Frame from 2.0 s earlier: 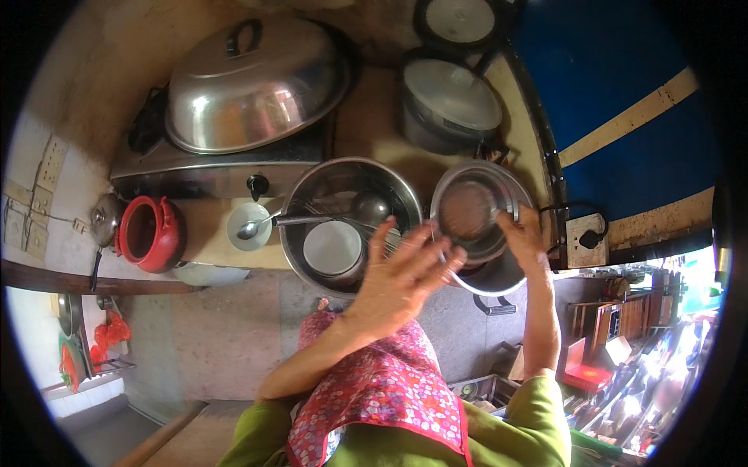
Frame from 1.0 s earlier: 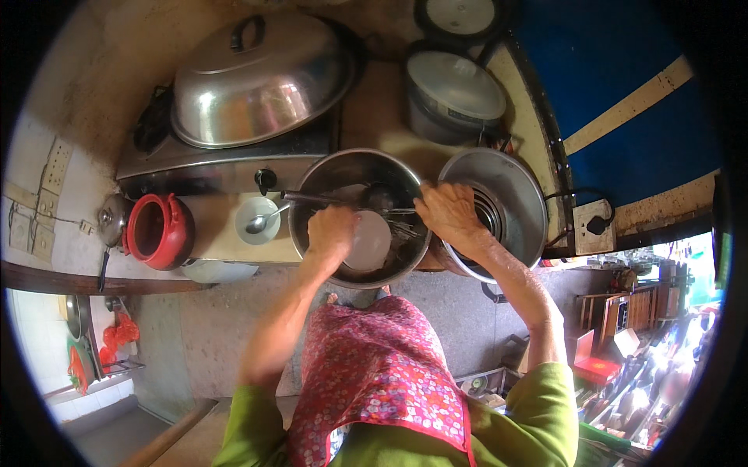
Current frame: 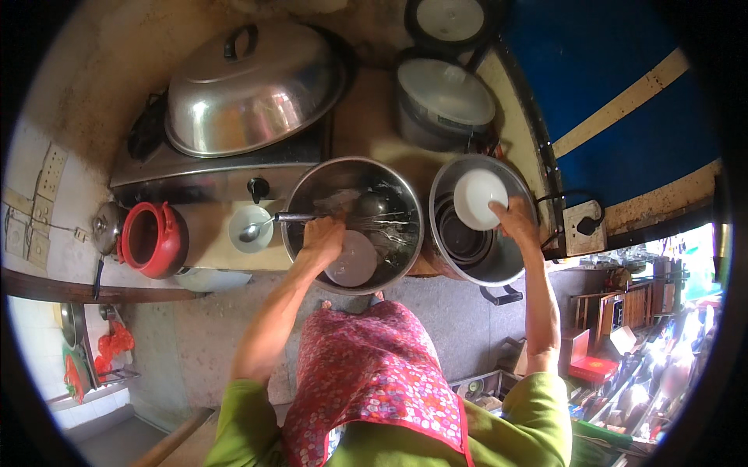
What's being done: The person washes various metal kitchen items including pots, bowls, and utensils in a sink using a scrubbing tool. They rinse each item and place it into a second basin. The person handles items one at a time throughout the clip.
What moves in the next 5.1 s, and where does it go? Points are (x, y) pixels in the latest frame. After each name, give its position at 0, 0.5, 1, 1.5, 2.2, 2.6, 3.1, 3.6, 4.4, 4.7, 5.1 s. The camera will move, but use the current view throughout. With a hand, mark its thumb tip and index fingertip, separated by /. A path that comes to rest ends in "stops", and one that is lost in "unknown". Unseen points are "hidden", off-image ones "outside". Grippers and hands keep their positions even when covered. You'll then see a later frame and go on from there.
white ceramic bowl: (480, 198) (467, 233) (467, 235) (467, 235) hidden hidden hidden hidden hidden hidden hidden
white ceramic bowl: (351, 258) (356, 251) (356, 221) (478, 210) (471, 231) (471, 231) hidden hidden hidden hidden hidden
white ceramic bowl: hidden hidden (349, 264) (347, 258) (366, 214) (369, 208) (474, 229) stops
steel ladle: (347, 214) (347, 214) (347, 214) (347, 214) (347, 214) (347, 214) (347, 214) (346, 222) (355, 246) (359, 245) (362, 241)
left hand: (335, 234)/(337, 222) (341, 247)/(357, 221) (345, 221)/(339, 198) (336, 240)/(332, 223) (341, 223)/(362, 191) (333, 229)/(330, 211) (344, 232)/(350, 213) (355, 248)/(355, 241) (348, 203)/(345, 203) (358, 210)/(343, 198) (346, 200)/(328, 200)
right hand: (491, 204)/(496, 215) (474, 216)/(488, 208) (385, 214)/(377, 184) (490, 208)/(498, 210) (400, 233)/(414, 182) (401, 208)/(400, 170) (487, 222)/(493, 226) (364, 211)/(369, 190) (362, 274)/(360, 269) (360, 281)/(351, 275) (359, 274)/(358, 271)

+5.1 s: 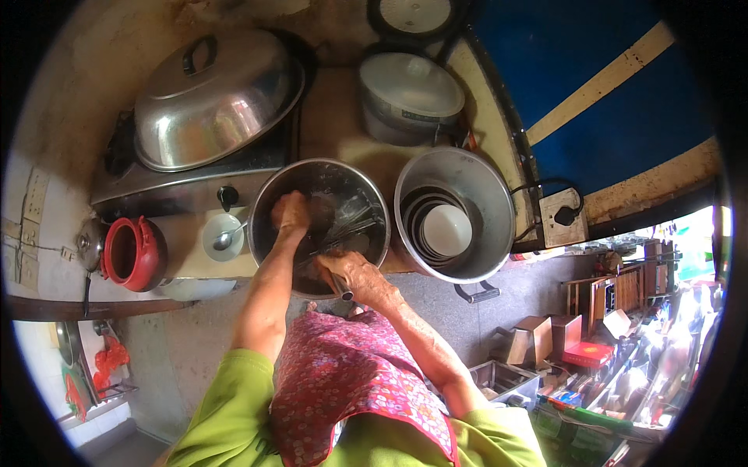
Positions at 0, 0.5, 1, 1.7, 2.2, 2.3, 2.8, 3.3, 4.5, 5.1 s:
steel ladle: (325, 245) (323, 244) (327, 236) (305, 228) (306, 224) (299, 224) (296, 222) (301, 209) (289, 214) (271, 230)
left hand: (316, 201)/(299, 202) (323, 222)/(311, 200) (309, 213)/(303, 209) (304, 213)/(305, 217) (314, 213)/(310, 215) (315, 216)/(312, 219) (306, 204)/(308, 206) (311, 209)/(326, 227) (290, 212)/(275, 199) (270, 226)/(247, 194)
right hand: (329, 277)/(328, 273) (325, 278)/(319, 271) (321, 266)/(316, 258) (317, 213)/(318, 210) (316, 209)/(327, 204) (312, 202)/(322, 198) (310, 212)/(320, 201) (335, 218)/(337, 223) (285, 222)/(289, 215) (285, 219)/(281, 172)

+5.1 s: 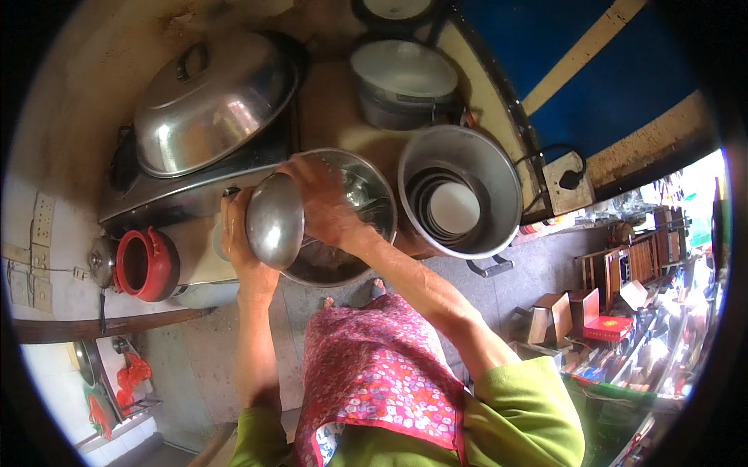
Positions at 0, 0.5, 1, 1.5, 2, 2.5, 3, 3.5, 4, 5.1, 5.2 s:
steel ladle: (278, 219) (449, 116) (482, 186) (477, 178) stops
bunch of metal chopsticks: (366, 212) (366, 212) (342, 206) (311, 213) (308, 206) (311, 199) (315, 205) (309, 210) (320, 209) (332, 228) (339, 217)
left hand: (276, 213)/(250, 183) (342, 228)/(320, 193) (340, 210)/(341, 203) (309, 193)/(319, 187) (285, 174)/(301, 172) (268, 182)/(298, 175) (281, 197)/(298, 189) (277, 205)/(292, 194) (289, 194)/(321, 187) (335, 238)/(351, 204) (322, 239)/(341, 204)
right hand: (292, 210)/(283, 164) (484, 170)/(489, 161) (497, 219)/(502, 211) (324, 182)/(331, 184) (280, 180)/(295, 178) (286, 183)/(281, 180) (285, 189)/(288, 182) (274, 198)/(288, 190) (331, 197)/(337, 197) (315, 185)/(311, 192) (316, 181)/(321, 179)

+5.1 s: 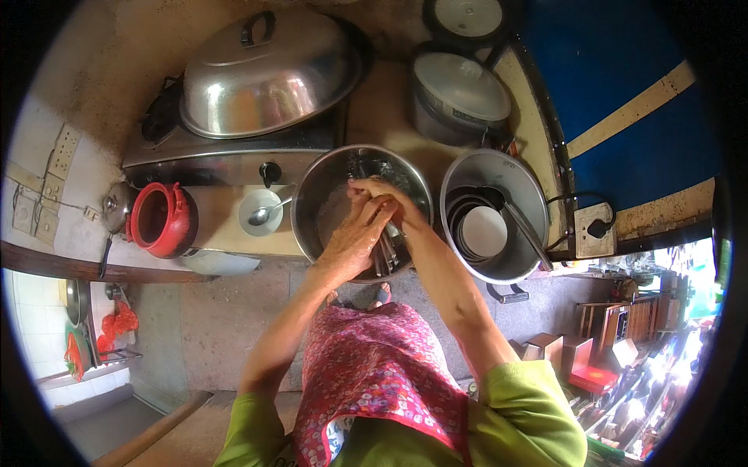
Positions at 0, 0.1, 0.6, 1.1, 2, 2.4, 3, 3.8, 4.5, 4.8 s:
bunch of metal chopsticks: (378, 228) (376, 217) (354, 208) (347, 222) (355, 209) (365, 209) (384, 209) (384, 204) (392, 184) (381, 197)
left hand: (368, 237)/(393, 208) (354, 235)/(381, 205) (324, 170)/(347, 165) (313, 174)/(337, 164) (327, 183)/(353, 175) (352, 188)/(362, 190) (368, 217)/(361, 209) (352, 168)/(354, 187) (385, 213)/(376, 204) (355, 195)/(342, 193)
right hand: (357, 180)/(350, 186) (356, 176)/(361, 176) (321, 165)/(345, 160) (307, 186)/(333, 179) (329, 185)/(335, 180) (368, 206)/(372, 197) (373, 208)/(383, 206) (366, 197)/(374, 207) (378, 174)/(381, 177) (369, 201)/(375, 205)

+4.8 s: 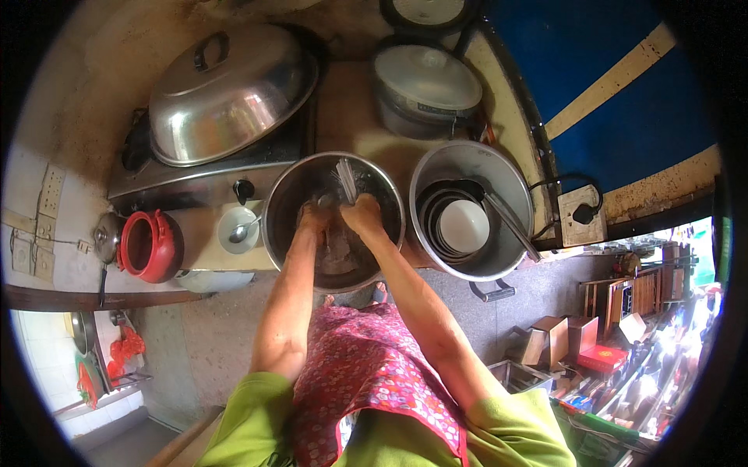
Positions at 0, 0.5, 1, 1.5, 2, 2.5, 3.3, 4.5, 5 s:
bunch of metal chopsticks: (354, 202) (353, 208) (354, 213) (346, 209) (347, 210) (342, 204) (353, 210) (368, 193) (357, 204)
white soup spoon: hidden hidden hidden hidden hidden hidden (336, 219) (344, 168) (332, 190)
left hand: (331, 202)/(320, 201) (336, 207)/(340, 212) (324, 201)/(324, 211) (335, 216)/(331, 208) (328, 206)/(321, 209) (330, 216)/(324, 214) (329, 206)/(319, 199) (373, 219)/(365, 203) (324, 199)/(329, 200)
right hand: (342, 207)/(349, 211) (334, 202)/(340, 207) (334, 202)/(335, 208) (333, 206)/(339, 206) (331, 209)/(342, 211) (337, 212)/(342, 205) (337, 211)/(340, 213) (345, 187)/(357, 182) (339, 210)/(352, 210)

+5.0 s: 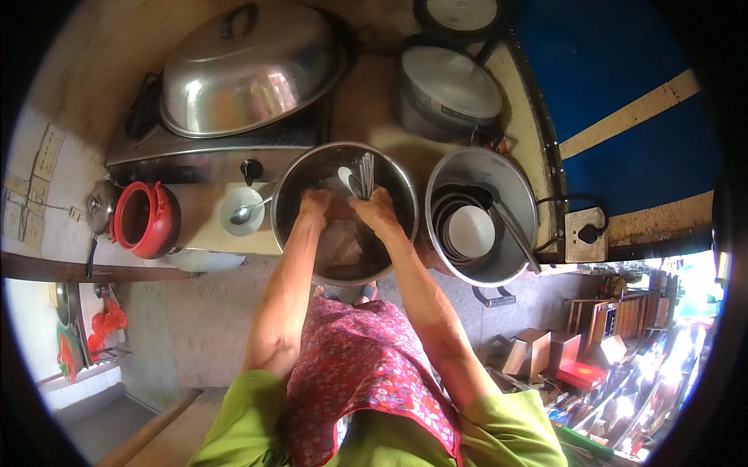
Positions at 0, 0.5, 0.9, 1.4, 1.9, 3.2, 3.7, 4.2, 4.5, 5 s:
bunch of metal chopsticks: (368, 197) (373, 200) (379, 185) (380, 192) (355, 201) (356, 190) (373, 194) (358, 192) (360, 200) (480, 194)
white soup spoon: (348, 180) (351, 181) (352, 156) (358, 171) hidden (384, 192) (395, 191) (393, 189) (416, 187) (482, 182)
left hand: (334, 188)/(338, 189) (331, 180)/(334, 176) (366, 204)/(362, 201) (341, 202)/(336, 195) (334, 166)/(329, 177) (322, 194)/(345, 196) (333, 190)/(356, 185) (310, 184)/(341, 179) (303, 179)/(346, 179) (324, 189)/(338, 190)
right hand: (349, 201)/(362, 202) (350, 204)/(360, 205) (359, 190)/(362, 185) (359, 199)/(364, 201) (348, 208)/(354, 202) (339, 196)/(341, 181) (345, 201)/(345, 195) (339, 194)/(340, 183) (350, 194)/(354, 187) (446, 183)/(450, 169)

